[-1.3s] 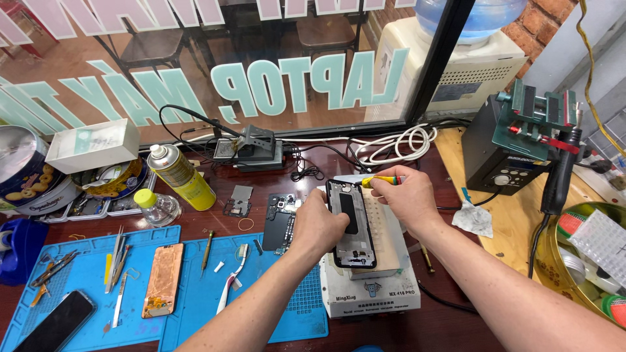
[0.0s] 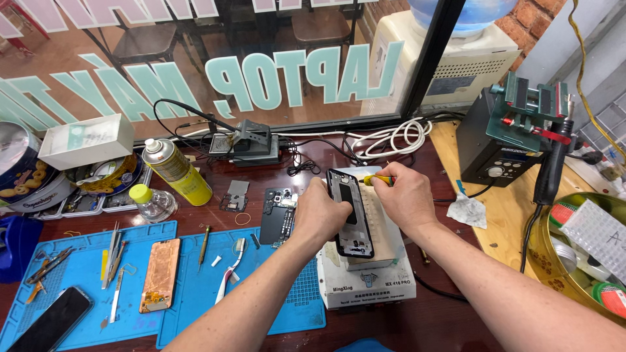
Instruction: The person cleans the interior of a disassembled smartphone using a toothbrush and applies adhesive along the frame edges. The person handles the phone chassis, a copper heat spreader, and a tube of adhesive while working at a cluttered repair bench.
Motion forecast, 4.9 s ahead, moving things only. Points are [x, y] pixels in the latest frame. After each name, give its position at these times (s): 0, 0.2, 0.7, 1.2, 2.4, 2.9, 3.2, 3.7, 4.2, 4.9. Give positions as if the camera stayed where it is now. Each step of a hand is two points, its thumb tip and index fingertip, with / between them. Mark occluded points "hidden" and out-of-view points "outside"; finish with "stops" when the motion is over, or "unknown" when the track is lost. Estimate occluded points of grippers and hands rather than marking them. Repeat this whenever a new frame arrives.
black smartphone chassis: [350, 213] [351, 214] [351, 214] [351, 214] [351, 214] [349, 214] [347, 214] [325, 193] [328, 191] [330, 191]
yellow adhesive tube: [379, 181] [379, 183] [381, 189] [384, 201] [390, 220] [392, 228] [392, 229] [401, 191] [385, 191] [387, 194]
left hand: [346, 206]/[328, 194] [346, 205]/[328, 194] [347, 205]/[329, 192] [347, 207]/[331, 196] [348, 206]/[332, 197] [345, 206]/[330, 197] [344, 206]/[330, 199] [326, 191]/[326, 188] [331, 194]/[320, 183] [332, 193]/[322, 184]
right hand: [374, 179]/[380, 177] [375, 181]/[380, 179] [377, 188]/[382, 184] [379, 199]/[383, 197] [388, 221]/[390, 221] [389, 231]/[393, 230] [390, 234]/[392, 231] [394, 191]/[395, 190] [379, 191]/[383, 187] [383, 193]/[385, 191]

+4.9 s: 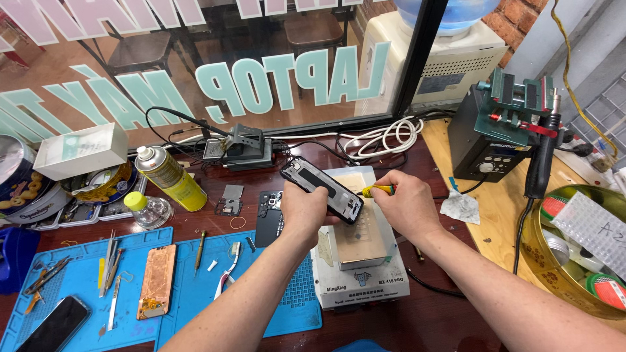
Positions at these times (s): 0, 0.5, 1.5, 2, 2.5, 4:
black smartphone chassis: [322, 190] [322, 191] [338, 208] [338, 209] [341, 217] [330, 228]
yellow adhesive tube: [379, 191] [385, 197] [397, 202] [392, 201] [395, 203] [362, 184]
left hand: [324, 192]/[314, 183] [323, 194]/[313, 184] [330, 216]/[348, 222] [350, 217]/[354, 222] [326, 206]/[317, 205] [328, 211]/[318, 216]
right hand: [374, 190]/[376, 188] [383, 195]/[384, 196] [399, 195]/[400, 194] [394, 196]/[398, 195] [395, 200]/[399, 197] [357, 184]/[361, 179]

